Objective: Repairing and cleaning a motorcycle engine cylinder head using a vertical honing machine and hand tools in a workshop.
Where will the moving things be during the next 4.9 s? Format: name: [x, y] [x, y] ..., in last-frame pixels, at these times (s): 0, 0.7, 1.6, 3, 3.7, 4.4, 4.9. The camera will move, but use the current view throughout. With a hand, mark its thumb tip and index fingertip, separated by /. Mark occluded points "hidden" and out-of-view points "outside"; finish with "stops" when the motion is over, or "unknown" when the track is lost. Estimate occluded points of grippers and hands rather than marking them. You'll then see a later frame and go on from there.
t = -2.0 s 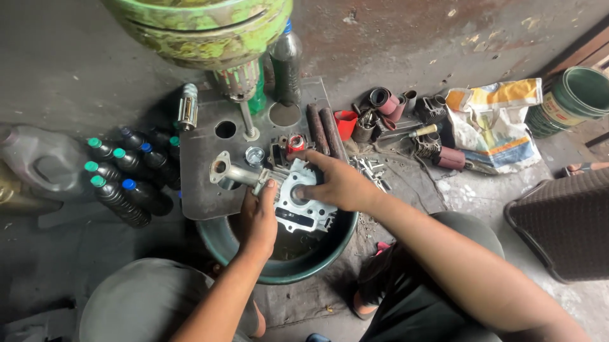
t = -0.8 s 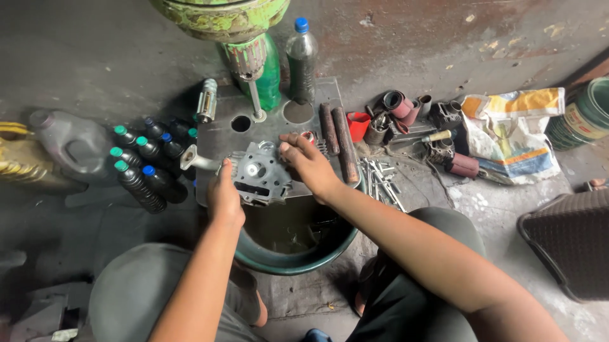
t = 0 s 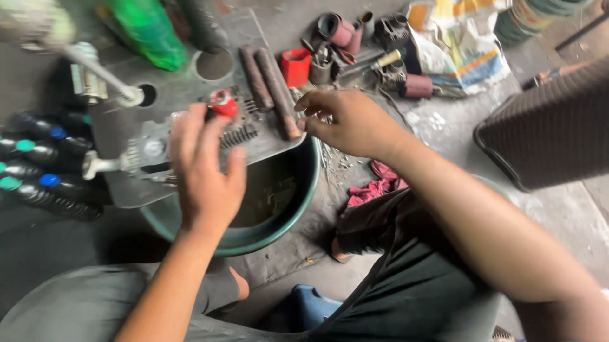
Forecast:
ball-peen hammer: hidden hidden [386, 124] [200, 126] [199, 106] [192, 104] [209, 105]
thin steel punch: hidden hidden [320, 112] [173, 132] [179, 142] stops
left hand: [233, 146]/[210, 115] [321, 112]/[318, 117] [300, 114]/[316, 103] [172, 139]/[184, 139] [178, 152]/[189, 153] stops
right hand: [306, 119]/[305, 105] [353, 141]/[353, 136] [388, 121]/[387, 123] [203, 138]/[200, 136] [191, 124]/[187, 111] [195, 127]/[203, 122] [201, 117]/[205, 122]

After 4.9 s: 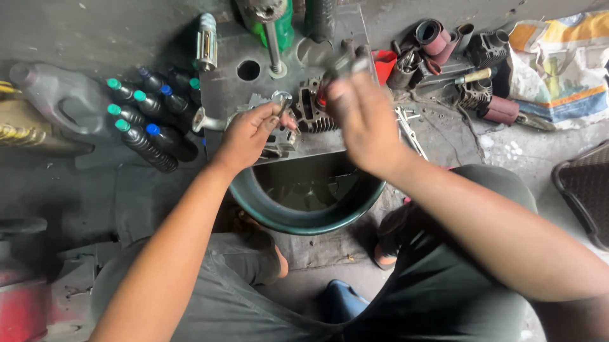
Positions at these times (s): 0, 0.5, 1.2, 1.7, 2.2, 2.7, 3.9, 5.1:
ball-peen hammer: [344, 70] [295, 98] [349, 51] [339, 43] [309, 85] [305, 95] [291, 95] [297, 81]
right hand: [336, 80]/[331, 87] [304, 115]/[312, 112] [334, 75]/[328, 85] [329, 77]/[327, 85] [308, 105]/[314, 112] [328, 92]/[326, 103] [296, 108]/[303, 101] [299, 101]/[304, 86]

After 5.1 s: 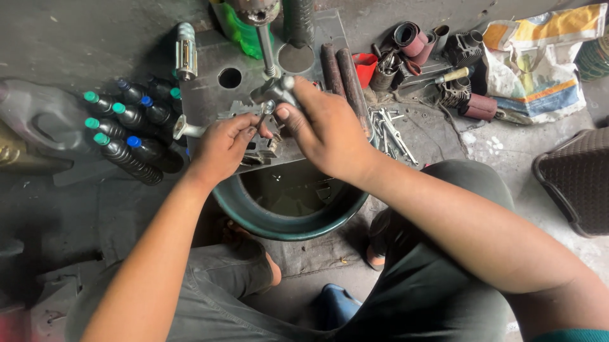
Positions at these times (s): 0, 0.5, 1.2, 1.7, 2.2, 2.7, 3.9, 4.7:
ball-peen hammer: [275, 91] [274, 95] [286, 97] [285, 94] [281, 106] [329, 89] [302, 92] [316, 109]
right hand: [279, 111]/[283, 95] [277, 113]/[290, 109] [281, 119]/[283, 104] [290, 117]/[290, 100] [289, 127]/[290, 114] [305, 112]/[296, 105] [302, 116]/[298, 102] [317, 127]/[314, 110]

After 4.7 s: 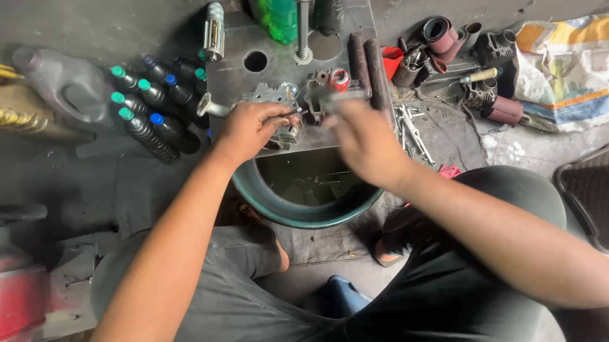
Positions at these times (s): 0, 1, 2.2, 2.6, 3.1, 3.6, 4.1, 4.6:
ball-peen hammer: [343, 100] [319, 106] [328, 107] [333, 96] [325, 107] [334, 94] [351, 80] [319, 93]
thin steel punch: [287, 114] [287, 112] [286, 112] [289, 113] [295, 117] [309, 129] [280, 103] [248, 77]
left hand: [286, 121]/[292, 111] [284, 118]/[290, 112] [283, 120]/[289, 114] [285, 121]/[290, 114] [283, 124]/[292, 115] [287, 126]/[293, 119] [290, 123]/[291, 114] [257, 93]/[265, 93]
right hand: [342, 118]/[340, 101] [334, 116]/[331, 104] [336, 114]/[334, 105] [336, 113]/[336, 101] [336, 123]/[339, 110] [338, 121]/[347, 109] [357, 99]/[366, 95] [330, 115]/[343, 112]

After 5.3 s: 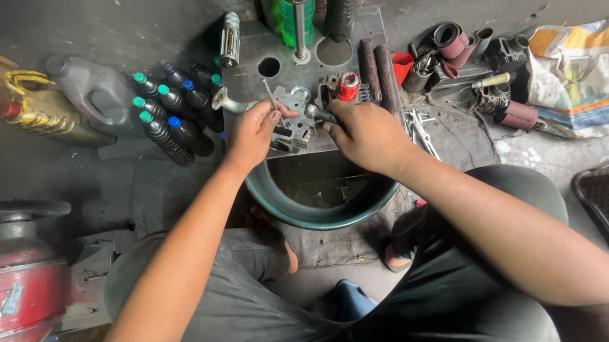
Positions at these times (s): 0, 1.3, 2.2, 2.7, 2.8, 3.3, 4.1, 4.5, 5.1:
silver cylinder head with intake pipe: [288, 119] [267, 113] stops
ball-peen hammer: [314, 112] [293, 119] [290, 137] [302, 84] [295, 90] [276, 122] [301, 92] [293, 103] [288, 113]
thin steel punch: [271, 97] [270, 110] [273, 120] [264, 112] [265, 113] [264, 111] [262, 109] [264, 114] [271, 114]
left hand: [279, 112]/[287, 114] [272, 113]/[281, 111] [275, 121]/[284, 111] [270, 115]/[285, 110] [271, 116]/[288, 108] [271, 123]/[290, 107] [269, 114]/[275, 114] [273, 114]/[283, 109] [274, 117]/[281, 111]
right hand: [327, 128]/[334, 119] [309, 139]/[318, 126] [297, 142]/[293, 117] [308, 112]/[313, 97] [305, 116]/[311, 101] [293, 141]/[302, 129] [306, 118]/[315, 107] [305, 124]/[314, 114] [300, 131]/[306, 115]

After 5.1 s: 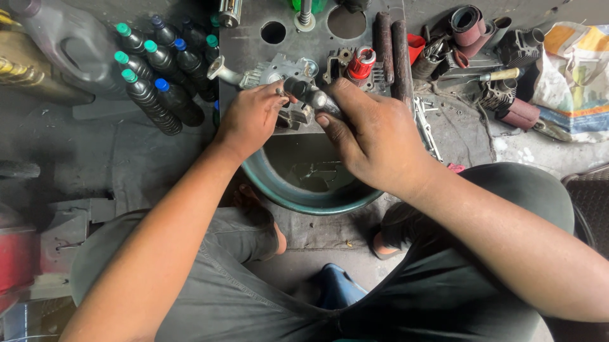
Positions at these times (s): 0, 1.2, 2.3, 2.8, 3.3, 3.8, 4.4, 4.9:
ball-peen hammer: [310, 96] [302, 113] [315, 103] [304, 92] [308, 95] [343, 55] [317, 70] [303, 82]
thin steel punch: [281, 94] hidden hidden hidden hidden [256, 83] [275, 90] [280, 95]
left hand: [284, 98]/[292, 92] [284, 102]/[299, 92] [286, 99]/[288, 94] [283, 97]/[288, 97] [277, 98]/[277, 90] [265, 90]/[274, 93] [280, 95]/[287, 99] [288, 96]/[295, 93]
right hand: [322, 118]/[331, 101] [327, 137]/[331, 122] [318, 123]/[327, 108] [317, 120]/[322, 97] [312, 124]/[325, 104] [340, 82]/[340, 60] [322, 96]/[327, 79] [312, 107]/[323, 97]

